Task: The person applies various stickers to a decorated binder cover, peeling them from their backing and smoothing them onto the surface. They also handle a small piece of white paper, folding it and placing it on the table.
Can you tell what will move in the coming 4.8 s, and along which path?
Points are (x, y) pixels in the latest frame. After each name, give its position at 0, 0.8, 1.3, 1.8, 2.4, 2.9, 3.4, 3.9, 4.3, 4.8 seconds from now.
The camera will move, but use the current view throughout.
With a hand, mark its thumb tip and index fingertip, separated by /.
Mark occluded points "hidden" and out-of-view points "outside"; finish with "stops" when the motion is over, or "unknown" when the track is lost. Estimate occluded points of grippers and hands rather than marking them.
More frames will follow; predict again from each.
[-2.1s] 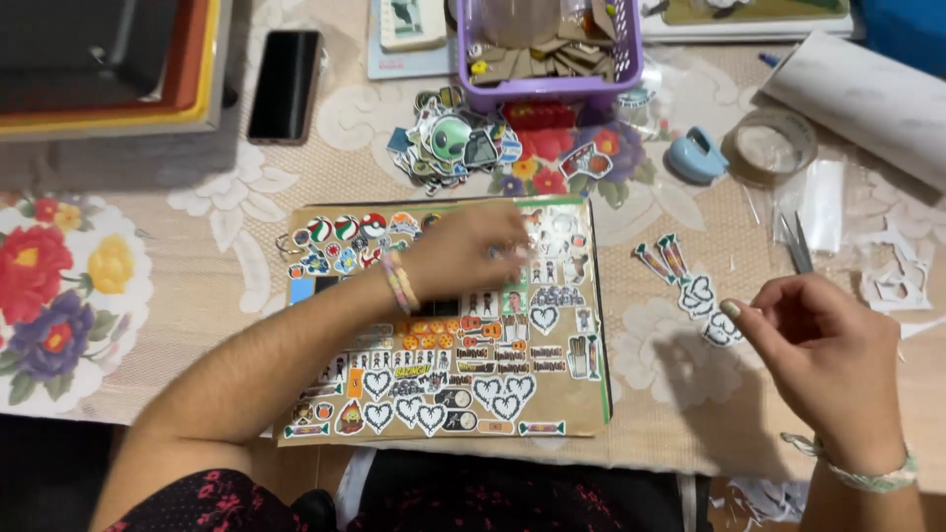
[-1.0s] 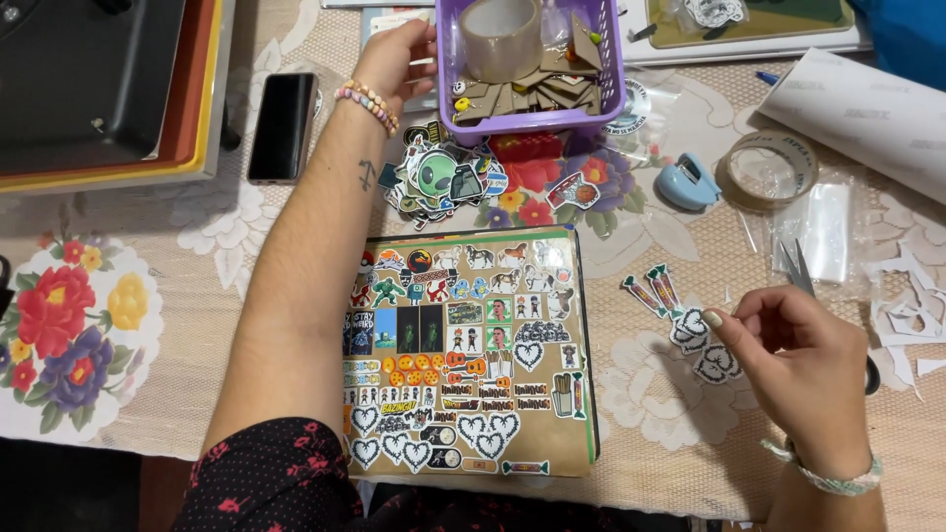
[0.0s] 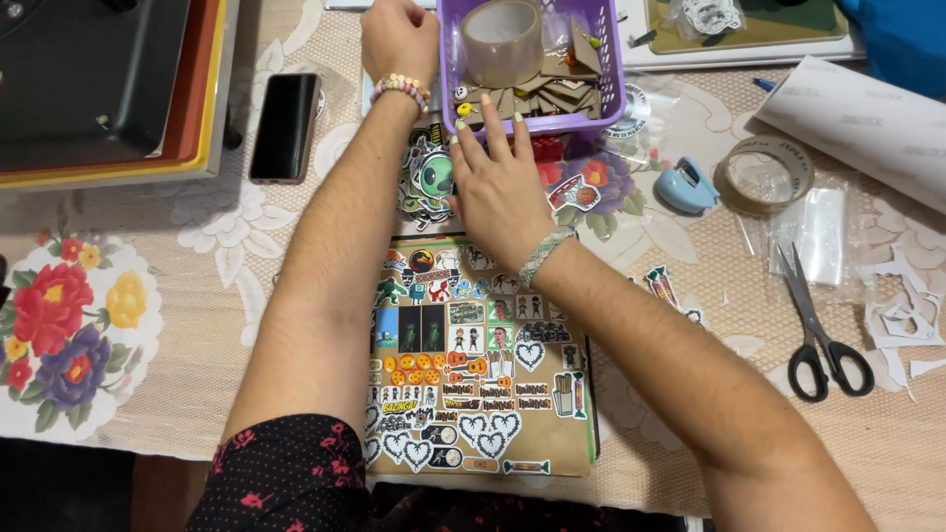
small piece of clear tape: hidden (468, 73) (553, 349) (541, 378) (553, 474) (540, 475) (540, 437) (531, 411) (541, 408) (539, 415)
left hand: (425, 23)/(438, 41) (469, 142)/(469, 45) (494, 509)/(539, 373) (490, 414)/(498, 387) (529, 491)/(544, 516) (508, 523)/(537, 490) (533, 462)/(546, 481) (530, 405)/(525, 366) (534, 416)/(530, 417) (534, 407)/(526, 416)
right hand: (441, 198)/(452, 142) (468, 192)/(478, 152) (564, 375)/(553, 326) (577, 393)/(579, 390) (572, 453)/(571, 458) (598, 405)/(575, 383) (558, 431)/(558, 422) (536, 420)/(551, 409) (557, 401)/(562, 404) (572, 443)/(547, 423)

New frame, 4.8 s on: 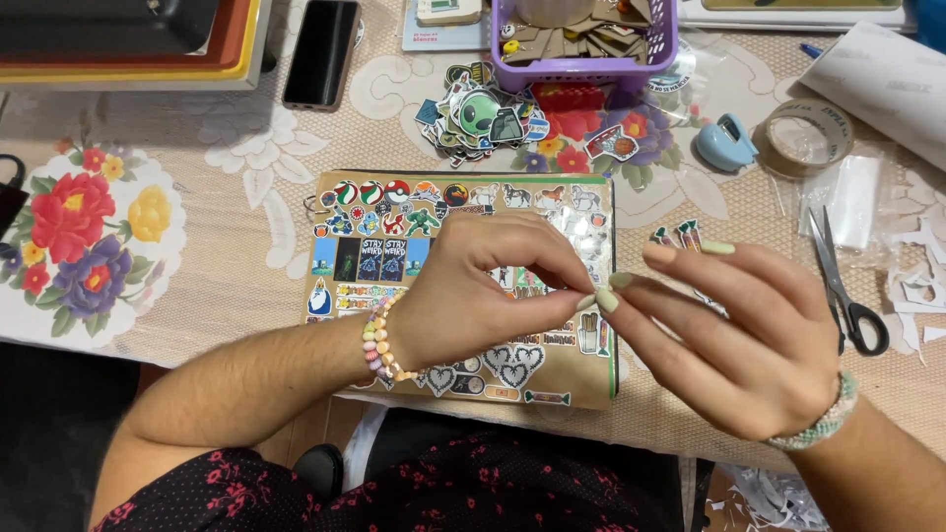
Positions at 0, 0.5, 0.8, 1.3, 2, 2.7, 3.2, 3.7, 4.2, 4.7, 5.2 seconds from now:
black-handled scissors: (837, 285) (837, 285) (837, 285) (837, 285) (837, 285) (832, 300) (661, 354) (628, 334) (647, 337) (833, 296) (807, 299)
small piece of clear tape: (602, 294) (595, 295) (589, 291) (595, 269) (651, 253) (592, 251) (615, 268) (617, 277) (625, 286) (603, 293) (520, 278)
left hand: (594, 291)/(589, 294) (585, 300)/(584, 289) (572, 300)/(584, 258) (583, 276)/(585, 269) (640, 256)/(644, 254) (576, 254)/(586, 248) (595, 277)/(608, 266) (604, 286)/(611, 274) (611, 290)/(620, 281) (583, 303)/(601, 264) (515, 278)/(520, 277)
right hand: (635, 317)/(609, 302) (636, 312)/(606, 306) (617, 306)/(605, 295) (595, 288)/(609, 270) (840, 306)/(861, 279) (839, 347)/(848, 303) (616, 411)/(643, 364) (587, 376)/(618, 346) (594, 372)/(623, 348) (818, 344)/(846, 301) (681, 237)/(689, 220)

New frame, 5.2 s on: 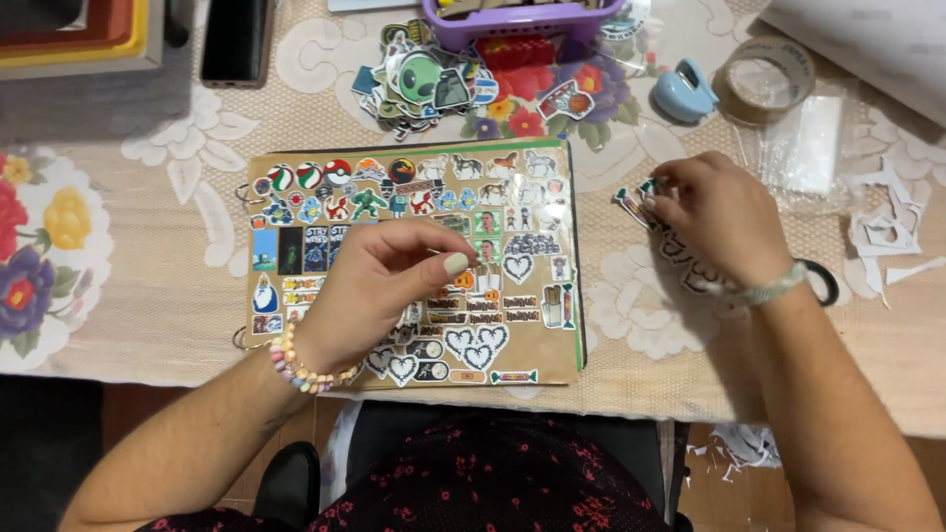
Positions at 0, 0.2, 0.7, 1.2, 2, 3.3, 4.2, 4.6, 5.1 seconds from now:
small piece of clear tape: (471, 259) (427, 254) (449, 288) (523, 359) (531, 335) (514, 323) (571, 346) (554, 356) (524, 400)
long candy sticker with white back: (647, 199) (648, 202) (649, 222) (528, 374) (556, 359) (674, 215) stops
black-and-white heart sticker: (704, 279) (704, 279) (704, 279) (704, 279) (704, 279) (697, 257) (566, 376) (544, 390) (513, 425)
left hand: (465, 260)/(472, 257) (415, 255)/(426, 251) (441, 292)/(450, 279) (518, 379)/(539, 333) (516, 351)/(530, 316) (502, 334)/(518, 305) (545, 381)/(566, 361) (519, 396)/(551, 371) (498, 422)/(516, 409)
right hand: (646, 198)/(654, 179) (645, 189)/(653, 187) (669, 196)/(667, 188) (583, 413)/(557, 403) (598, 414)/(591, 393) (699, 262)/(696, 253) (598, 364)/(581, 325) (587, 382)/(567, 352) (552, 447)/(533, 427)

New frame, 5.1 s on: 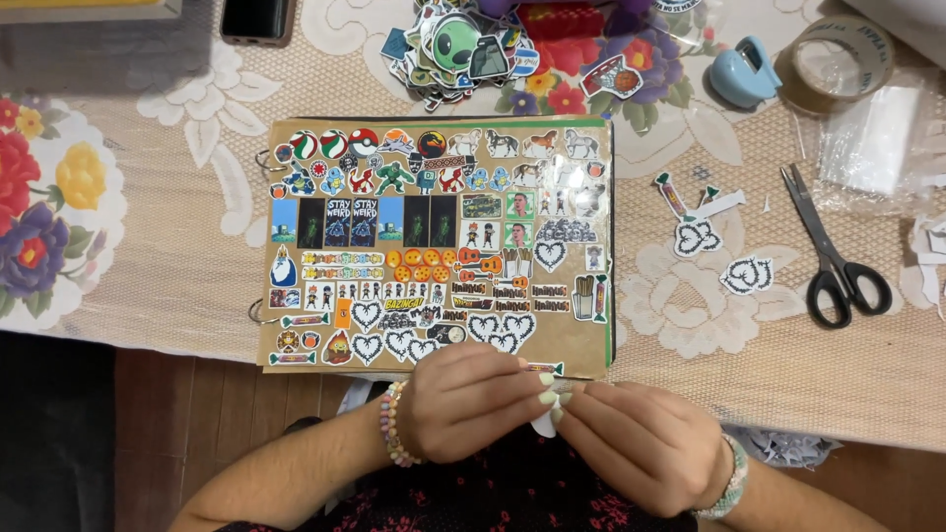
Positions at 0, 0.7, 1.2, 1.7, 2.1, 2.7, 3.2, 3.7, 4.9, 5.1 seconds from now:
black-and-white heart sticker: (547, 417) (580, 254) (575, 251) (562, 228) (590, 142) (628, 160) (426, 72) (270, 264) (148, 230) (147, 228)
small cartoon character sticker: (594, 257) hidden hidden hidden (598, 258) (602, 258) (619, 250) (352, 318) (250, 279) (249, 276)
left hand: (529, 412)/(547, 399) (545, 339)/(558, 273) (547, 270)/(553, 229) (553, 224)/(541, 223) (560, 298)/(579, 141) (581, 302)/(617, 171) (446, 175)/(422, 61) (362, 353)/(298, 252) (248, 264)/(169, 233) (252, 261)/(167, 233)
right hand: (582, 440)/(562, 418) (593, 247)/(588, 213) (588, 242)/(588, 213) (581, 228)/(586, 236) (606, 264)/(605, 242) (612, 268)/(618, 264) (636, 255)/(647, 248) (361, 316)/(369, 317) (249, 284)/(248, 255) (261, 280)/(261, 275)

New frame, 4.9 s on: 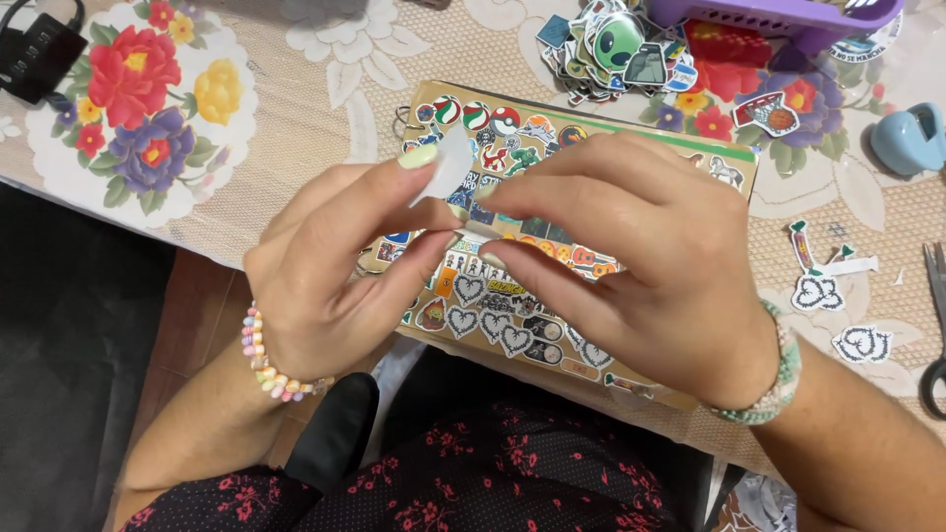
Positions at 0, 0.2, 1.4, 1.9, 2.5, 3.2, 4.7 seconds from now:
black-and-white heart sticker: (448, 164) (447, 162) (455, 115) (514, 109) (595, 117) (352, 123) (342, 126)
small cartoon character sticker: (476, 233) (469, 229) (475, 210) (531, 185) (606, 194) (505, 212) (497, 221)
left hand: (449, 217)/(422, 170) (450, 215)/(420, 169) (467, 204)/(421, 120) (504, 182)/(478, 117) (564, 187)/(561, 121) (388, 201)/(332, 127) (384, 202)/(323, 131)
right hand: (486, 238)/(493, 209) (490, 237)/(488, 232) (492, 213)/(486, 206) (562, 199)/(551, 154) (621, 205)/(629, 204) (507, 201)/(506, 173) (502, 213)/(500, 186)

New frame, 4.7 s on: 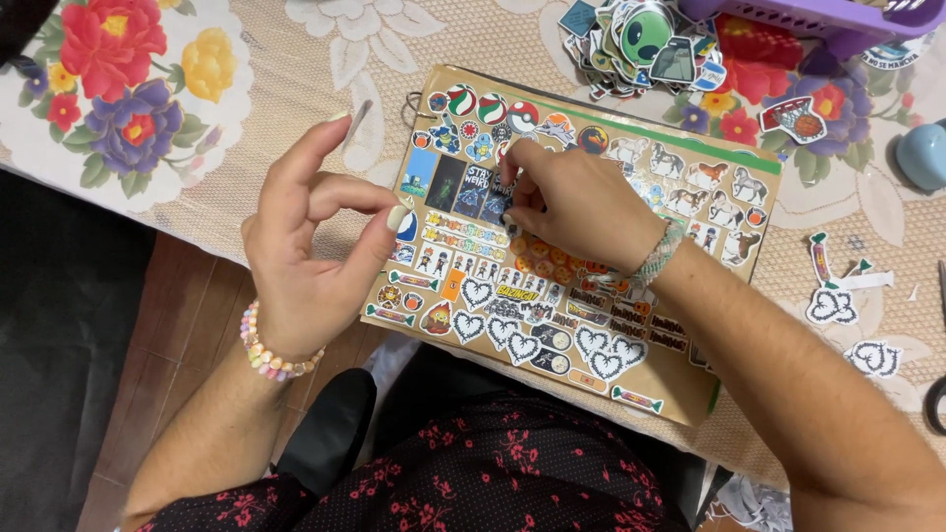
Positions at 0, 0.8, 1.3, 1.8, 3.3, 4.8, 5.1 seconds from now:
black-and-white heart sticker: (358, 121) (537, 237) (760, 286) (727, 307) hidden (739, 314) (739, 314)
left hand: (399, 205)/(337, 127) (495, 287)/(523, 230) (649, 325)/(710, 276) (656, 306)/(684, 302) (683, 368)/(697, 294) outside outside
right hand: (514, 213)/(514, 185) (628, 234)/(650, 221) (739, 290)/(734, 289) (707, 307)/(719, 295) outside (857, 271)/(851, 273) (854, 281)/(847, 281)

